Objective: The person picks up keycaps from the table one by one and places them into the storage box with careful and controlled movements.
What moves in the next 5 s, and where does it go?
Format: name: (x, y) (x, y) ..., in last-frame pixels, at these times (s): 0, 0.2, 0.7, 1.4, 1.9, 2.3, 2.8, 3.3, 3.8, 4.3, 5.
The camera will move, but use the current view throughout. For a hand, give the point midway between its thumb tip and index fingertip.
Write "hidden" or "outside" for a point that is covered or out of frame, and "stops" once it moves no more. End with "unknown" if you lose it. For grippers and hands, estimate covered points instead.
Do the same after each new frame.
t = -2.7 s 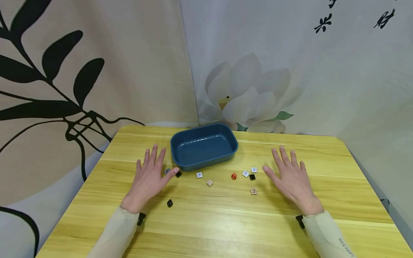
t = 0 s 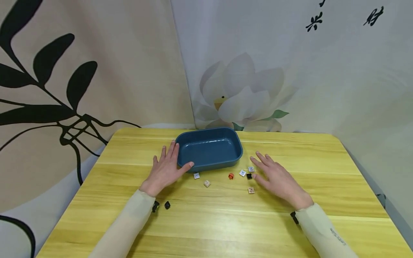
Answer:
white keycap: (251, 169) (251, 169) hidden hidden hidden hidden (223, 152) (222, 149) stops
right hand: (248, 167) (246, 170) (246, 173) (250, 165) (236, 153) (220, 151) (215, 154) (213, 153) (230, 151) (237, 174) (238, 193)

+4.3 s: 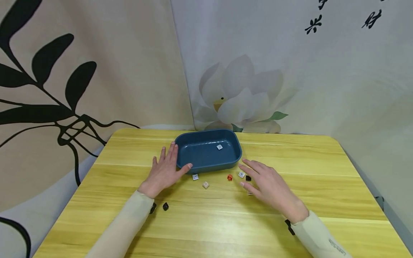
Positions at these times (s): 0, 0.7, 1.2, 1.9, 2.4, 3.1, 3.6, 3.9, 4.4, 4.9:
beige keycap: (250, 193) hidden hidden hidden (242, 165) (224, 150) (222, 151) stops
right hand: (236, 175) (237, 194) (244, 196) (244, 184) (235, 168) (218, 152) (214, 150) (213, 151) (229, 146) (239, 162)

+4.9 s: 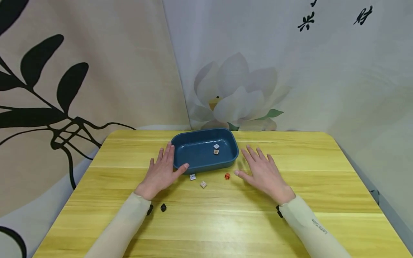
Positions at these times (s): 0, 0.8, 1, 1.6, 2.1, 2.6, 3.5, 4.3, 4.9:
black keycap: (245, 176) (246, 176) (245, 176) (247, 177) (250, 172) (248, 165) (224, 151) hidden hidden
right hand: (235, 160) (237, 177) (238, 178) (241, 178) (244, 172) (241, 165) (216, 152) (209, 157) (213, 147)

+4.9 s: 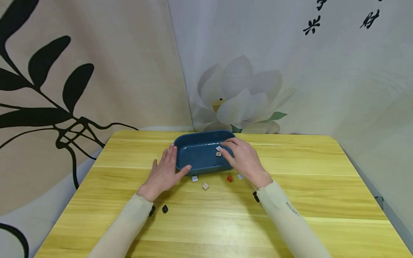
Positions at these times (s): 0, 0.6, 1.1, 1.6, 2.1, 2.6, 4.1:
white keycap: (240, 176) (240, 176) (240, 176) hidden hidden hidden (236, 161)
right hand: (217, 148) (234, 163) (233, 174) (232, 182) (234, 181) (238, 183) (231, 164)

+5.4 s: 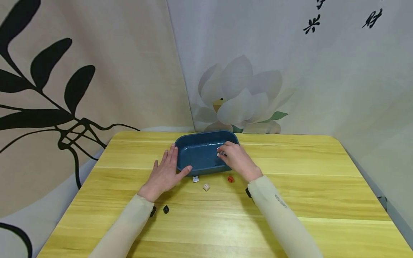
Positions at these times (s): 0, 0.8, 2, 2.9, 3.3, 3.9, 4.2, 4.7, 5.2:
red keycap: (230, 179) (230, 179) (230, 179) hidden hidden hidden hidden hidden (237, 171)
right hand: (214, 155) (216, 153) (225, 171) (221, 188) (223, 186) (226, 186) (228, 187) (231, 182) (231, 172)

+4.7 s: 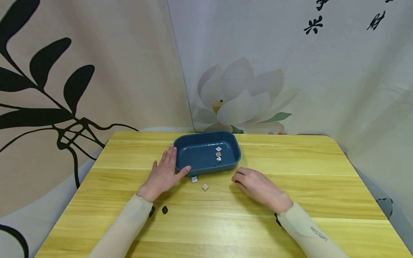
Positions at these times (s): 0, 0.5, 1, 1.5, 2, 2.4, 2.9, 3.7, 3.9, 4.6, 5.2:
blue storage box: (208, 153) (208, 153) (208, 153) (208, 153) (208, 153) (208, 153) (208, 153) (210, 154) (214, 155) (218, 155) (221, 155)
red keycap: hidden (237, 172) (233, 159) (228, 150) (229, 154) (229, 158) (230, 164) stops
right hand: (230, 183) (231, 173) (229, 161) (223, 152) (220, 152) (219, 153) (219, 148) (230, 155) (236, 158) unknown

